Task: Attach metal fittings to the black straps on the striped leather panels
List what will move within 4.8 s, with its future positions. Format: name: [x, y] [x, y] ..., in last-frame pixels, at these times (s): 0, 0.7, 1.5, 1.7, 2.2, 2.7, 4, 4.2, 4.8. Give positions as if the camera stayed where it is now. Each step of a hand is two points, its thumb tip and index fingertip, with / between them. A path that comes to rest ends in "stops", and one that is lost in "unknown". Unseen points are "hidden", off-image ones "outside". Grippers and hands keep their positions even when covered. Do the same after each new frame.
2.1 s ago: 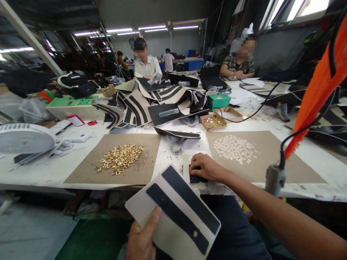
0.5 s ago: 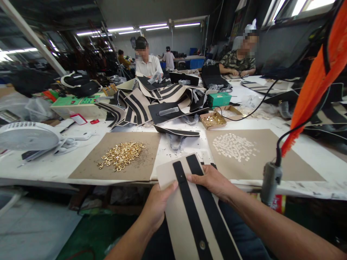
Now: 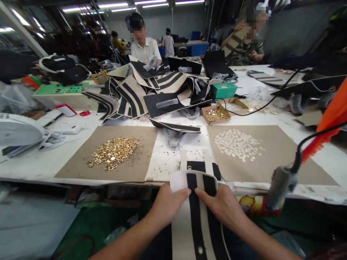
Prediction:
beige and black striped leather panel with gold stud: [198, 224] [194, 201] [196, 200] [196, 200] [196, 206] [195, 210] [197, 212] [197, 212] [194, 210]
gray electric screwdriver: [280, 188] [280, 188] [280, 188] [280, 188] [280, 188] [280, 188] [279, 185] [279, 182] [206, 142]
small silver backing plate: hidden hidden hidden hidden hidden [191, 164] [188, 170] [188, 170] hidden
left hand: [191, 188]/[191, 181] [186, 167]/[188, 165] [193, 174]/[191, 163] [192, 174]/[190, 163] [192, 177]/[189, 164] [194, 180]/[188, 164] [193, 179]/[190, 167] stops
right hand: [197, 187]/[195, 184] [194, 167]/[196, 166] [193, 166]/[195, 164] [213, 155]/[213, 152] [222, 153]/[222, 154] [194, 163]/[194, 167] [265, 185]/[279, 182] [257, 178]/[261, 183] [184, 147]/[190, 153]

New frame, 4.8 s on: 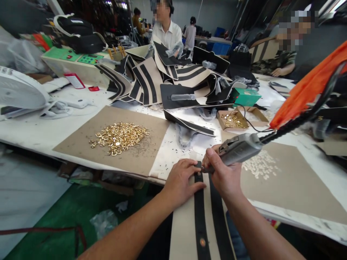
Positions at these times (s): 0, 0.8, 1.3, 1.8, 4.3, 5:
gray electric screwdriver: [236, 151] [230, 152] [220, 149] [212, 147] [298, 208] [298, 208]
left hand: [205, 187]/[203, 173] [206, 187]/[204, 170] [208, 186]/[203, 167] [205, 183]/[203, 165] [197, 185]/[193, 181] [161, 166]/[165, 163]
right hand: [208, 151]/[211, 159] [201, 155]/[207, 162] unknown

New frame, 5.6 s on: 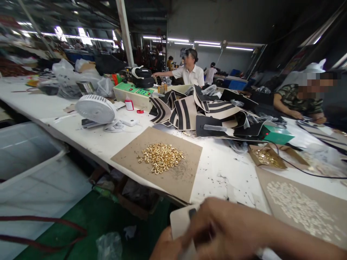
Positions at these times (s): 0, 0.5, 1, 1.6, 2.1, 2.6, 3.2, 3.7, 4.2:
beige and black striped leather panel with wrapped handle: [187, 235] [202, 251] outside outside outside outside outside outside outside
small gold metal fitting: hidden [181, 154] hidden hidden hidden [247, 209] [245, 206] [261, 216] hidden
left hand: [189, 233]/[192, 226] [186, 227]/[190, 228] [194, 233]/[195, 227] [215, 253]/[209, 240] [221, 254]/[213, 240] [225, 253]/[215, 239] [233, 248]/[225, 234] [249, 252]/[240, 237] [252, 217]/[246, 210]
right hand: [191, 231]/[188, 228] [183, 158]/[183, 157] [232, 188]/[229, 187] [255, 213]/[247, 211] [253, 215]/[244, 209] [251, 213]/[247, 211] [248, 212]/[246, 211] [282, 259]/[262, 252] [262, 217]/[259, 223]

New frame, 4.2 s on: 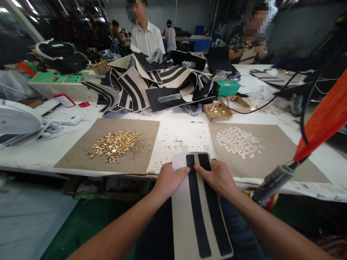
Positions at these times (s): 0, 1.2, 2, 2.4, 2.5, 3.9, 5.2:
beige and black striped leather panel with wrapped handle: [200, 208] [197, 195] [195, 185] [196, 186] [196, 187] [195, 192] [196, 198]
left hand: [188, 169]/[188, 164] [188, 160]/[188, 158] [187, 158]/[188, 157] [186, 160]/[187, 159] [186, 160]/[187, 158] [191, 167]/[191, 159] [192, 168]/[191, 159]
right hand: [196, 166]/[197, 170] [196, 158]/[196, 161] [195, 157]/[195, 161] [195, 159]/[194, 159] [194, 160]/[194, 159] [243, 157]/[241, 158] [240, 156]/[239, 156]

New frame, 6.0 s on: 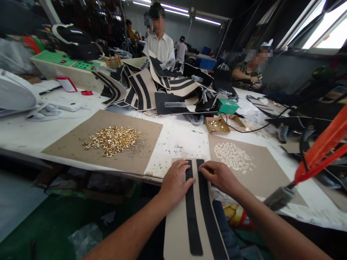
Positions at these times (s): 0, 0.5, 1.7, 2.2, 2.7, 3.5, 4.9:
gray electric screwdriver: [278, 199] [278, 199] [278, 199] [256, 173] [220, 148] [216, 149] [209, 152]
right hand: [204, 170]/[202, 173] [192, 169]/[193, 173] [272, 208]/[281, 205] [239, 172]/[234, 174] [203, 150]/[202, 152] [194, 152]/[198, 157] [189, 155]/[195, 158]

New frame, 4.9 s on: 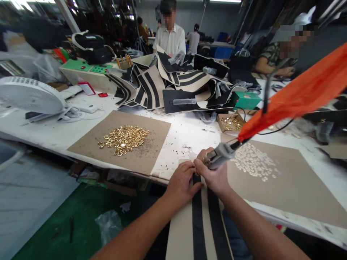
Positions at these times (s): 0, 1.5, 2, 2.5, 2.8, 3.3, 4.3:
beige and black striped leather panel with wrapped handle: [198, 220] [149, 178] [158, 200] [164, 215] [167, 222] [173, 229] [173, 229]
gray electric screwdriver: [218, 157] [323, 230] stops
small gold metal fitting: hidden hidden hidden [142, 149] [161, 157] [196, 171] [196, 172]
left hand: [203, 184]/[203, 168] [139, 199]/[148, 176] unknown
right hand: [194, 160]/[201, 163] [294, 224]/[281, 210] [139, 151]/[137, 148] [144, 149]/[144, 149] [190, 162]/[188, 162] [199, 176]/[196, 175] [198, 175]/[197, 176]

